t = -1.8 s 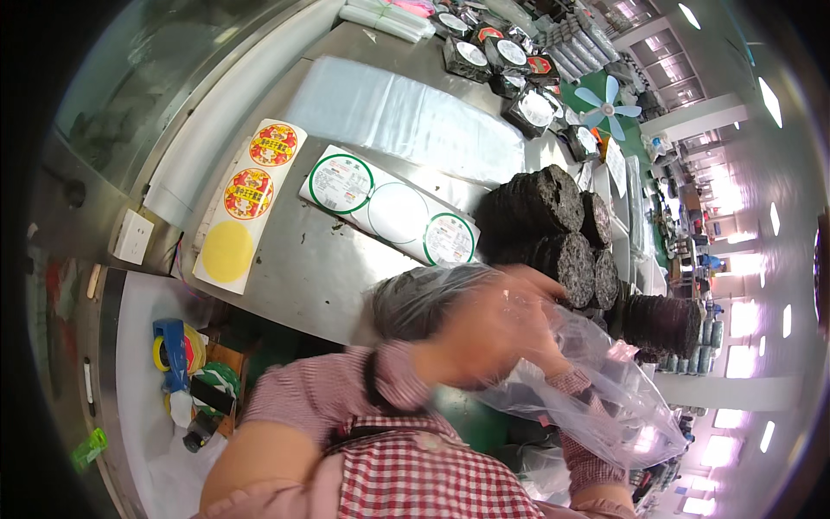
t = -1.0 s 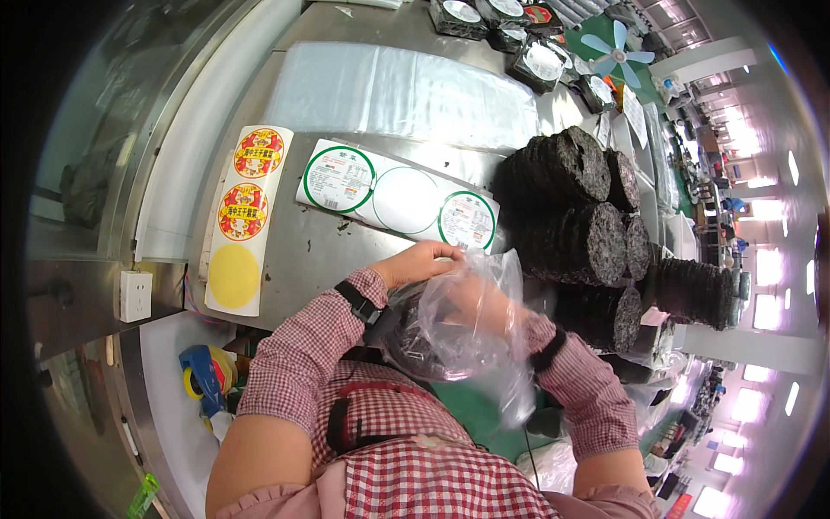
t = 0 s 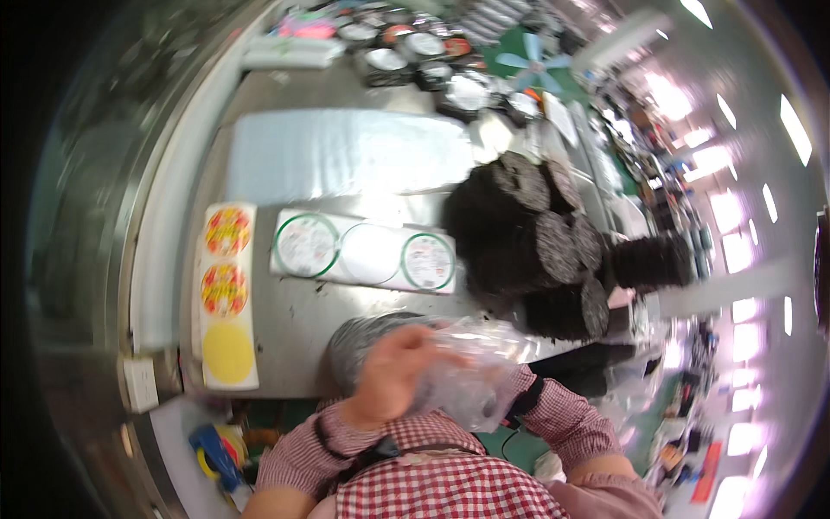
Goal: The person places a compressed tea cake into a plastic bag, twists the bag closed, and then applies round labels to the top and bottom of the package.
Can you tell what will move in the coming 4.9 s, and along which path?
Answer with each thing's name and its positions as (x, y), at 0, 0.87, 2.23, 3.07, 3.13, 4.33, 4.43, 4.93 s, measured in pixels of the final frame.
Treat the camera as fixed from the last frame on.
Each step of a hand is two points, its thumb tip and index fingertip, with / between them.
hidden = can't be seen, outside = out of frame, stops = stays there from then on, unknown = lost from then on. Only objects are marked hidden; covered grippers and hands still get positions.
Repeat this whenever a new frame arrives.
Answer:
clear plastic bag: (434, 363) (371, 326) (371, 326) (320, 394) (327, 393) (357, 292) (361, 305) (385, 302)
stack of dark round cakes: (571, 309) (558, 303) (486, 346) (386, 342) (381, 334) (409, 327) (405, 331) (402, 294)
left hand: (421, 347)/(435, 339) (384, 388)/(378, 388) (469, 374)/(455, 364) (317, 435)/(325, 428) (331, 421)/(333, 420) (354, 380)/(355, 381) (356, 387)/(352, 386) (418, 393)/(410, 393)
right hand: (459, 341)/(435, 336) (581, 305)/(574, 305) (535, 352)/(520, 326) (442, 316)/(413, 326) (440, 309)/(413, 315) (465, 303)/(439, 311) (464, 311)/(439, 317) (459, 280)/(434, 279)

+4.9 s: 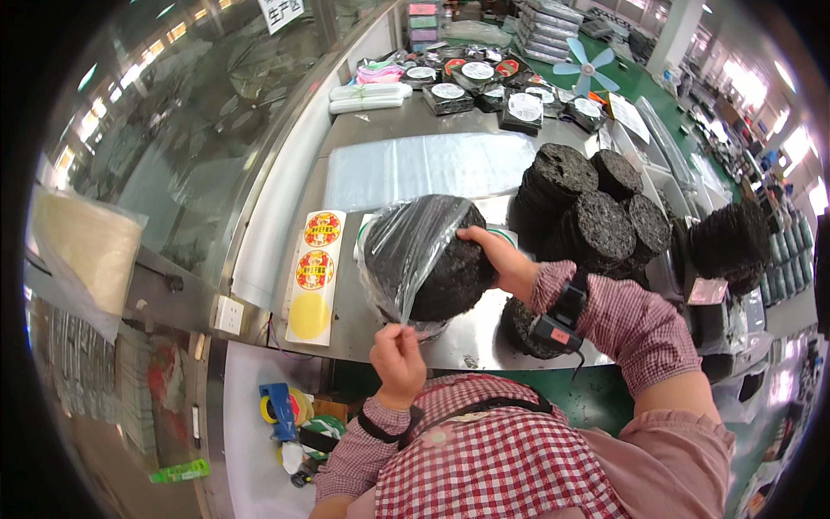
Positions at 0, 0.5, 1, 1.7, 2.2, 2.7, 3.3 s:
clear plastic bag: (405, 253) (411, 232) (467, 265) (446, 276) (425, 244) (391, 255) (391, 255)
stack of dark round cakes: (431, 257) (417, 255) (449, 286) (440, 284) (411, 281) stops
left hand: (419, 328)/(413, 328) (315, 106)/(353, 114) (376, 293)/(406, 292) (430, 173)/(437, 183) (341, 118)/(369, 120) (437, 359)/(433, 356) (520, 325)/(490, 314)
right hand: (461, 233)/(454, 242) (427, 263)/(416, 200) (470, 264)/(461, 255) (432, 288)/(418, 259) (565, 260)/(566, 239) (532, 355)/(544, 316) (564, 310)/(574, 303)

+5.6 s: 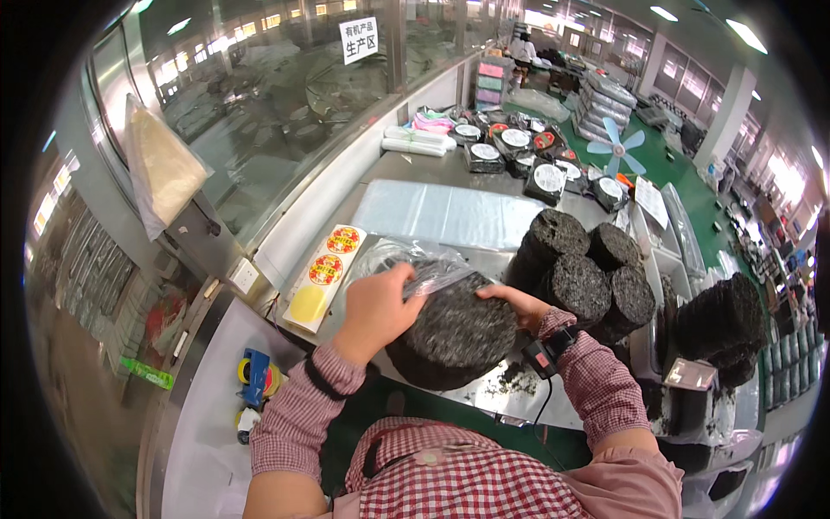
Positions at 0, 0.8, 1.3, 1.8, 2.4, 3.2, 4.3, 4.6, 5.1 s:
clear plastic bag: (415, 269) (415, 290) (426, 277) (427, 286) (388, 268) (392, 263) (400, 322) (395, 334) (372, 283)
stack of dark round cakes: (451, 330) (443, 312) (423, 270) (414, 276) (368, 273) (367, 248) (341, 288) (336, 299) (363, 266)
left hand: (423, 283)/(406, 287) (398, 364)/(394, 360) (377, 262)/(392, 260) (348, 269)/(369, 287) (404, 156)/(407, 174) (353, 161)/(383, 148) (325, 275)/(336, 282) (306, 285)/(312, 292) (356, 205)/(356, 226)
right hand: (483, 292)/(468, 302) (485, 284)/(473, 294) (447, 261)/(461, 270) (429, 270)/(429, 261) (390, 278)/(396, 246) (391, 206)/(392, 194) (475, 324)/(474, 328) (512, 352)/(498, 358) (368, 219)/(383, 202)

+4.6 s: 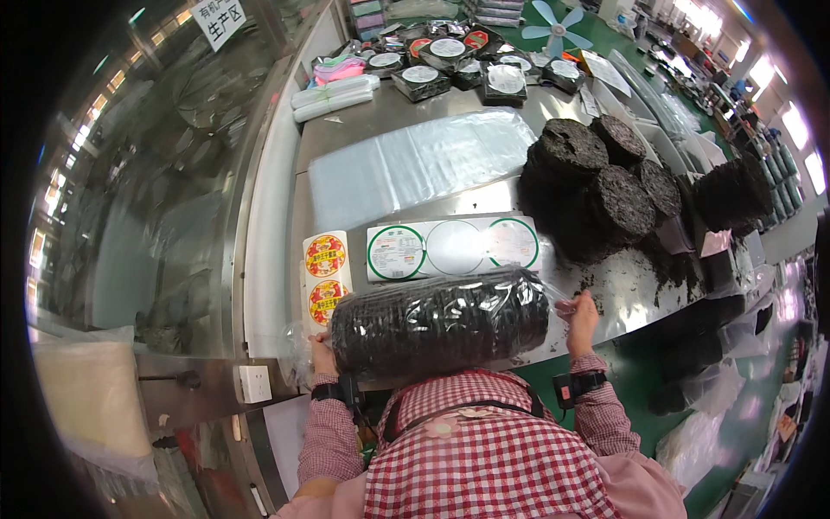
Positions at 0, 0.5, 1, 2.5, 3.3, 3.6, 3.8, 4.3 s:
clear plastic bag: (441, 324) (450, 322) (472, 302) (530, 346) (508, 323) (522, 376) (506, 372) (457, 358)
stack of dark round cakes: (370, 335) (462, 333) (484, 308) (530, 346) (508, 323) (522, 376) (506, 372) (457, 358)
left hand: (313, 329)/(326, 335) (388, 244)/(406, 276) (461, 274)/(462, 260) (514, 328)/(519, 315) (481, 344)/(474, 330) (492, 389)/(496, 392) (490, 389)/(482, 382) (451, 365)/(437, 350)
right hand: (585, 293)/(571, 303) (434, 265)/(424, 217) (447, 346)/(464, 264) (481, 246)/(491, 230) (503, 349)/(493, 328) (467, 309)/(455, 339) (494, 350)/(496, 345) (506, 414)/(481, 389)

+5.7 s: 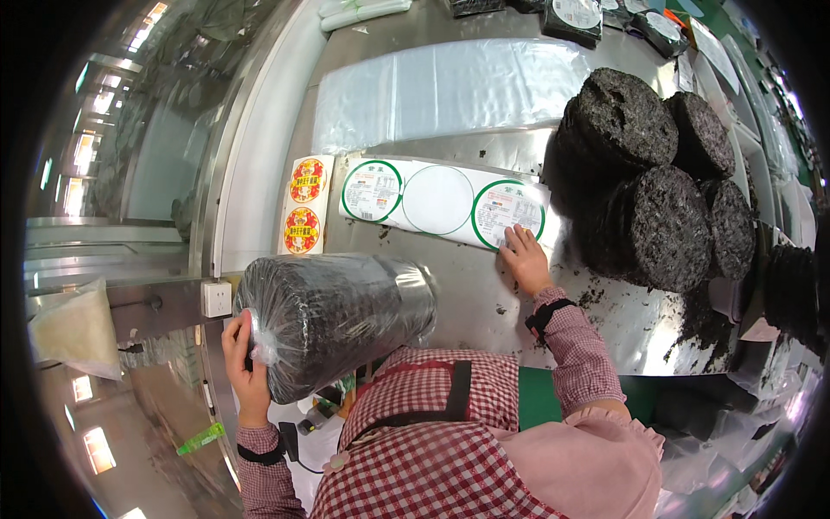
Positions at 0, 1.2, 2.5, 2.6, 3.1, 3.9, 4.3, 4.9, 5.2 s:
clear plastic bag: (335, 318) (326, 325) (316, 338) (317, 342) (316, 339) (329, 342) (359, 297) (302, 276) (309, 309)
stack of dark round cakes: (292, 327) (274, 344) (316, 338) hidden hidden hidden hidden hidden hidden
round white label with green rim: (507, 214) (509, 215) (289, 285) (264, 362) (268, 364) (296, 365) (340, 297) hidden hidden
left hand: (261, 347)/(248, 316) (239, 369)/(227, 342) (325, 350)/(298, 320) (327, 352)/(296, 323) (338, 362)/(302, 326) (359, 378)/(302, 301) (275, 289)/(303, 273) (216, 301)/(259, 265) (264, 290)/(275, 262)
right hand: (512, 255)/(507, 246) (513, 259)/(508, 248) (376, 348)/(354, 299) (370, 378)/(332, 335) (312, 360)/(300, 310) (354, 371)/(321, 306) (420, 311)/(415, 261) (348, 332)/(383, 251) (361, 293)/(355, 278)

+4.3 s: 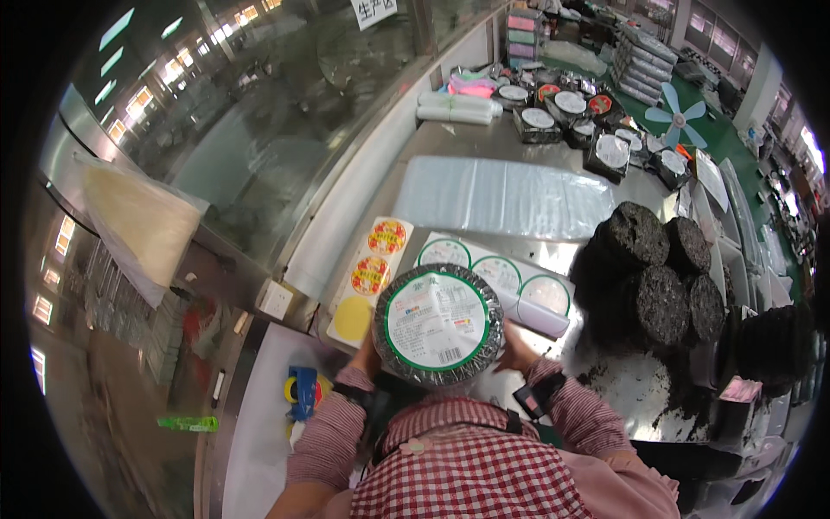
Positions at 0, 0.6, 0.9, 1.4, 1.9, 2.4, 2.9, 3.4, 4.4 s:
clear plastic bag: (438, 331) (423, 292) (407, 324) (424, 292) (425, 296) (447, 300) stops
round red and yellow label: (370, 275) (370, 275) (370, 275) (370, 275) (370, 275) (370, 275) (369, 278) (369, 276) (442, 296)
left hand: (362, 306)/(386, 303) (342, 283)/(375, 276) (377, 295)/(383, 281) (428, 317)/(411, 269) (419, 307)/(417, 292) (397, 293)/(391, 288) (389, 295)/(389, 296) (387, 288)/(383, 289) (419, 343)/(418, 333)
right hand: (491, 346)/(488, 313) (440, 346)/(484, 292) (485, 305)/(485, 294) (427, 300)/(429, 291) (440, 334)/(440, 286) (476, 327)/(466, 294) (476, 328)/(467, 296) (475, 331)/(466, 298) (446, 319)/(473, 279)

